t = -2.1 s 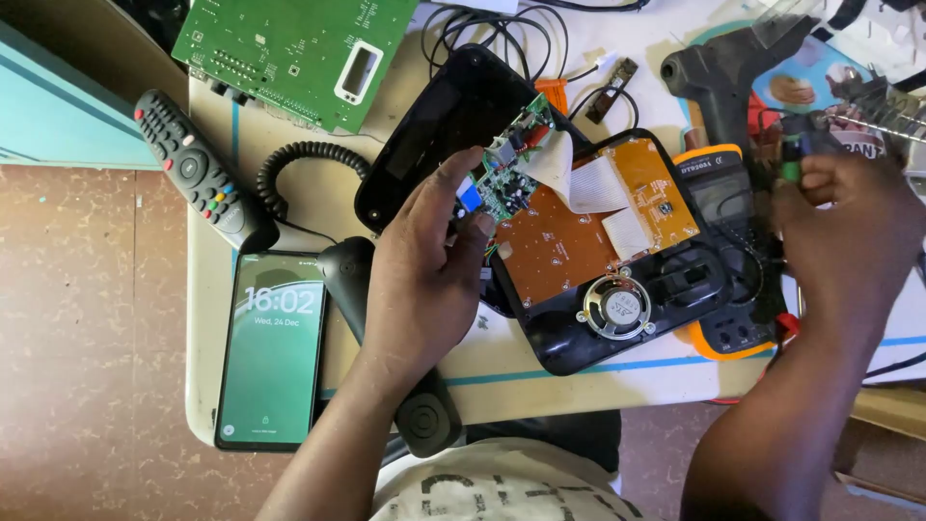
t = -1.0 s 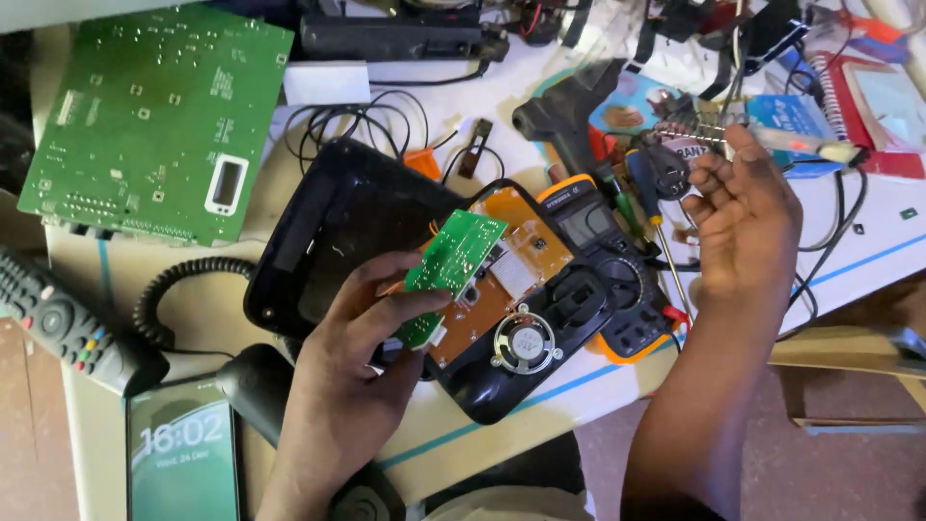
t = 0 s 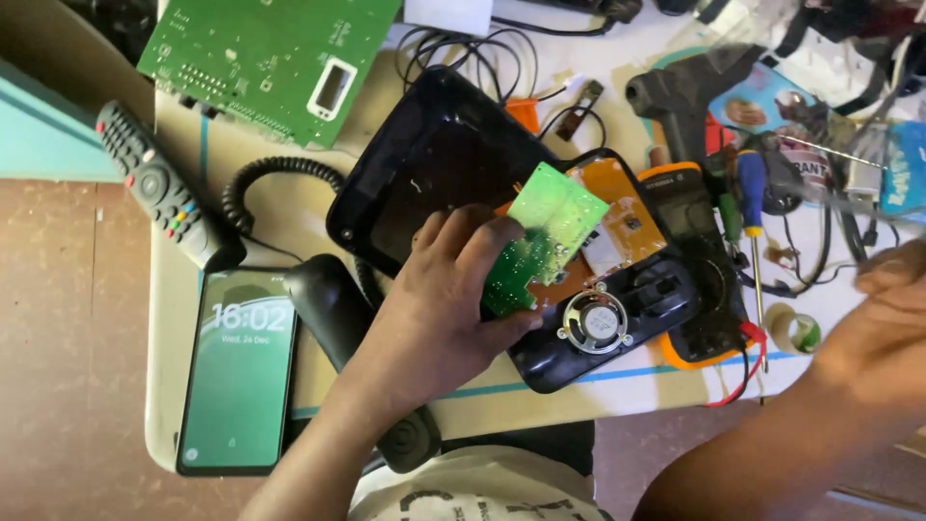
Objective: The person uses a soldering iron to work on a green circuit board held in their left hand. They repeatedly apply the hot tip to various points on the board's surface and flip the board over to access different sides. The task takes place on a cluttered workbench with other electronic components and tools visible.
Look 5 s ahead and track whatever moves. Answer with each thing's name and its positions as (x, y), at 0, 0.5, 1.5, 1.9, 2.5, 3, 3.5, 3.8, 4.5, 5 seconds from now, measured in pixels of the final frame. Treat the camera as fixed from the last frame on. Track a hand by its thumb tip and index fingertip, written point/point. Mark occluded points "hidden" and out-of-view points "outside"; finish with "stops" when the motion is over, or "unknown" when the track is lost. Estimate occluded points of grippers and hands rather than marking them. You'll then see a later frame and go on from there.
small green circuit board: (541, 239) (536, 233) (537, 231) (535, 231) (536, 230) (533, 229) (532, 229) (533, 230) (539, 233) (529, 217)
soldering iron: (850, 202) (729, 239) (675, 241) (690, 240) (689, 234) (693, 238) (691, 237) (692, 236) (727, 241) (711, 259)
left hand: (535, 316)/(520, 235) (530, 307)/(511, 211) (532, 302)/(511, 213) (527, 303)/(509, 214) (528, 313)/(507, 215) (525, 310)/(507, 222) (520, 311)/(494, 259) (523, 312)/(498, 259) (539, 329)/(512, 251) (507, 314)/(501, 219)
right hand: outside/(925, 283) (813, 235)/(780, 229) (730, 234)/(718, 228) (756, 230)/(722, 229) (748, 223)/(726, 226) (755, 233)/(722, 233) (753, 229)/(724, 233) (759, 229)/(724, 228) (797, 250)/(745, 226) (759, 243)/(726, 241)

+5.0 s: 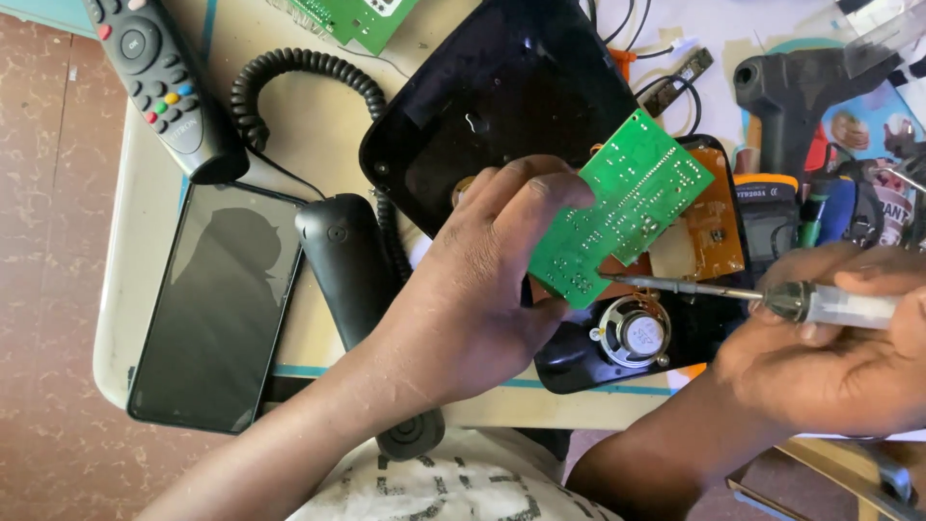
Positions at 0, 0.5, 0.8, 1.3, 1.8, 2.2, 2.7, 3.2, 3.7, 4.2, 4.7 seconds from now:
small green circuit board: (619, 207) (621, 207) (621, 209) (621, 210) (620, 210) (620, 211) (621, 210) (623, 211) (627, 221) (587, 166) (557, 174)
soldering iron: (810, 304) (832, 290) (820, 286) (811, 304) (806, 315) (810, 313) (816, 311) (854, 309) (891, 293) (880, 249) (735, 292)
left hand: (555, 312)/(587, 203) (543, 308)/(584, 219) (540, 310)/(582, 230) (541, 306)/(582, 231) (544, 308)/(582, 230) (541, 305)/(581, 233) (541, 306)/(582, 231) (543, 308)/(585, 235) (586, 347)/(614, 227) (540, 206)/(544, 182) (495, 239)/(531, 146)
right hand: (878, 301)/(838, 288) (922, 309)/(871, 285) (924, 296)/(858, 281) (909, 324)/(854, 302) (908, 354)/(858, 344) (909, 347)/(858, 335) (917, 347)/(865, 321) outside/(891, 307) outside/(922, 288) outside/(917, 237) (816, 300)/(764, 279)

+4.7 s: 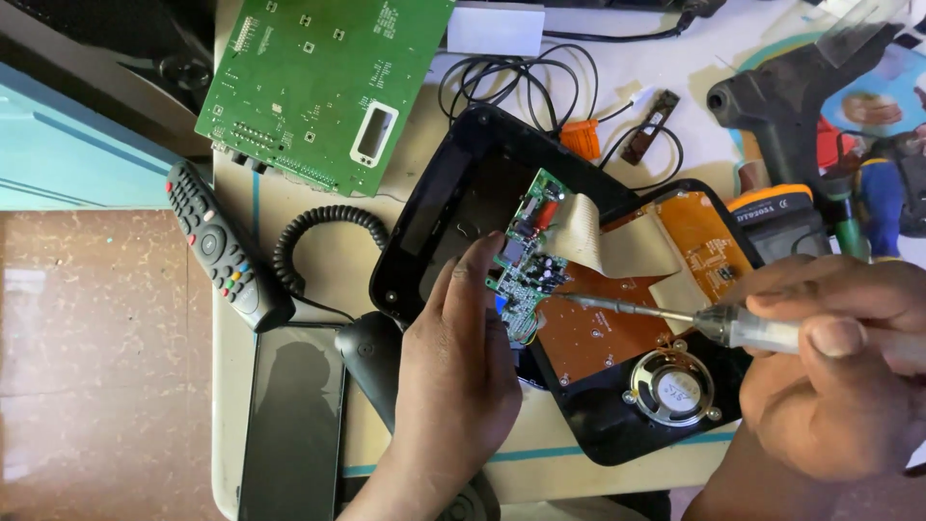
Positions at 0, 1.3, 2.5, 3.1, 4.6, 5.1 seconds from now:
small green circuit board: (527, 256) (535, 256) (543, 257) stops
soldering iron: (741, 327) (706, 333) (708, 339) (698, 357) (703, 344) (702, 346)
left hand: (487, 326)/(497, 240) (487, 305)/(502, 252) (492, 307)/(512, 264) (497, 313)/(517, 279) stops
right hand: (822, 323)/(771, 306) (757, 344)/(721, 310) (774, 351)/(733, 326) (764, 413)/(730, 340) (761, 366)/(722, 332) (772, 369)/(728, 334)

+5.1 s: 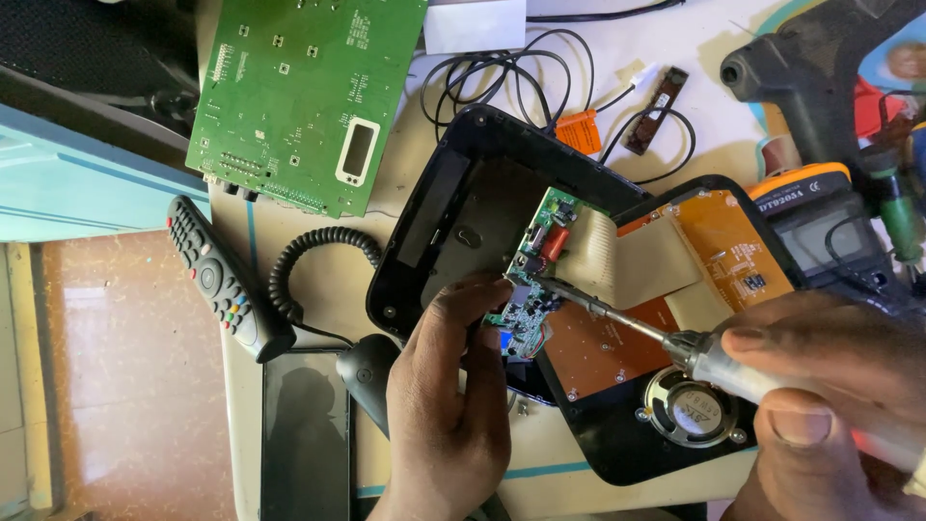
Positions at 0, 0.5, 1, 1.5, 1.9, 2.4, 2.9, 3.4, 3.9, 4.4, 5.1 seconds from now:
small green circuit board: (534, 275) (535, 274) (535, 274) (608, 302) (614, 312) (605, 299) (595, 304) (596, 303) (604, 304) (601, 306) (606, 300)
soldering iron: (712, 360) (712, 361) (716, 363) (860, 236) outside (905, 383) (896, 365) (870, 365) (868, 362) (839, 355) (834, 354)
left hand: (486, 334)/(508, 297) (488, 333)/(507, 295) (489, 333)/(509, 295) (582, 386)/(618, 319) (605, 396)/(610, 337) (578, 380)/(593, 337) (566, 385)/(559, 304) (582, 388)/(557, 312) (584, 393)/(567, 318) (579, 391)/(566, 322) (583, 386)/(573, 316)
right hand: (791, 389)/(743, 344) (782, 389)/(740, 344) (796, 408)/(746, 344) outside/(905, 204) outside outside outside outside/(921, 364) outside/(915, 355) (923, 341)/(877, 351) (913, 323)/(879, 340)

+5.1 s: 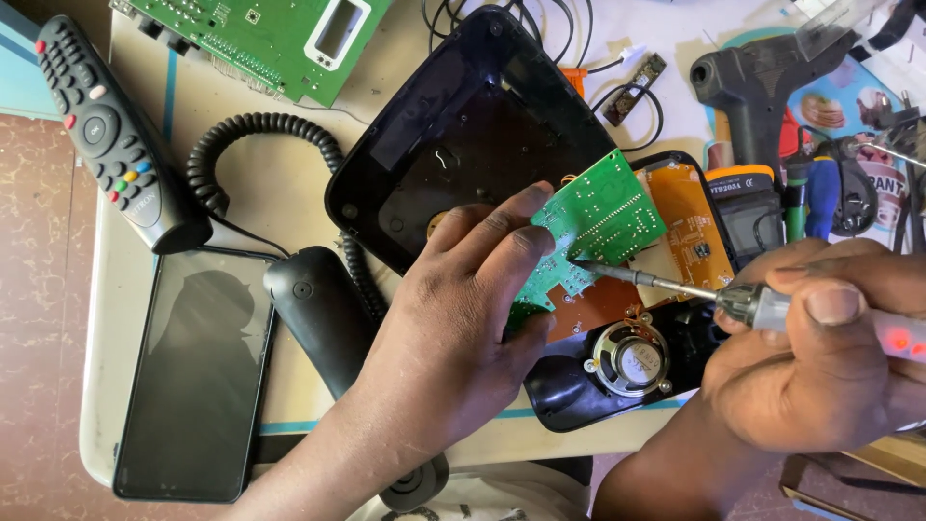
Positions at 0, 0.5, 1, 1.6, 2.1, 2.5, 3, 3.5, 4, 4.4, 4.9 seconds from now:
small green circuit board: (582, 239) (580, 241) (584, 241) (582, 236) (585, 229) (587, 233) (590, 231) (552, 231) (553, 233) (549, 230) (583, 234)
soldering iron: (764, 308) (756, 298) (772, 313) (847, 292) (864, 294) (863, 294) (923, 295) outside outside outside outside
left hand: (538, 326)/(550, 249) (533, 319)/(546, 257) (541, 320)/(549, 251) (541, 314)/(557, 239) (538, 303)/(565, 244) (537, 311)/(565, 264) (543, 309)/(561, 260) (518, 298)/(536, 253) (518, 303)/(535, 252) (517, 303)/(534, 258) (540, 308)/(555, 258)
right hand: (835, 280)/(799, 299) (816, 253)/(784, 287) (841, 281)/(823, 280) outside/(886, 287) outside/(874, 279) outside/(903, 298) outside/(919, 278) outside outside outside outside

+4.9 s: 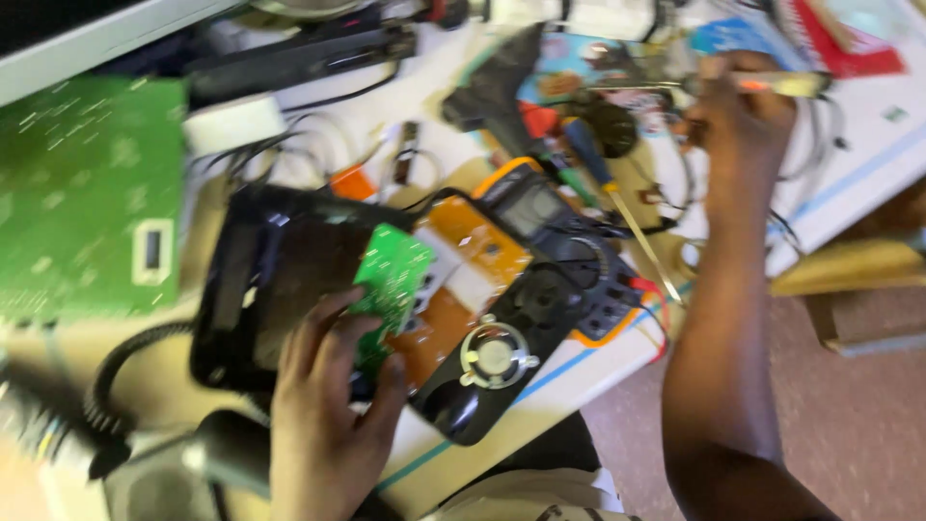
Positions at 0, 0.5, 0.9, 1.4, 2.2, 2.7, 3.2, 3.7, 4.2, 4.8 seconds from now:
small green circuit board: (388, 292) (364, 299) (373, 305) (389, 297) (386, 298) (376, 308) (378, 304) (376, 313) stops
soldering iron: (723, 84) hidden hidden hidden hidden hidden hidden hidden (722, 106) (722, 106)
black remote control: (51, 427) (51, 427) (51, 427) (51, 427) (51, 427) (7, 382) (122, 152) (207, 21) outside hidden
left hand: (389, 362)/(374, 323) (382, 364)/(359, 333) (365, 369)/(334, 324) (414, 362)/(349, 299) outside/(125, 510) (58, 391)/outside (153, 211)/(94, 157) (181, 67)/(200, 26) (266, 53)/outside outside
right hand: (703, 77)/(709, 70) (642, 195)/(625, 154) (432, 296)/(388, 267) (433, 271)/(404, 258) (444, 280)/(395, 257) (431, 285)/(392, 271) (429, 285)/(391, 269) (422, 294)/(389, 281) (431, 294)/(391, 282) (422, 294)/(385, 277)

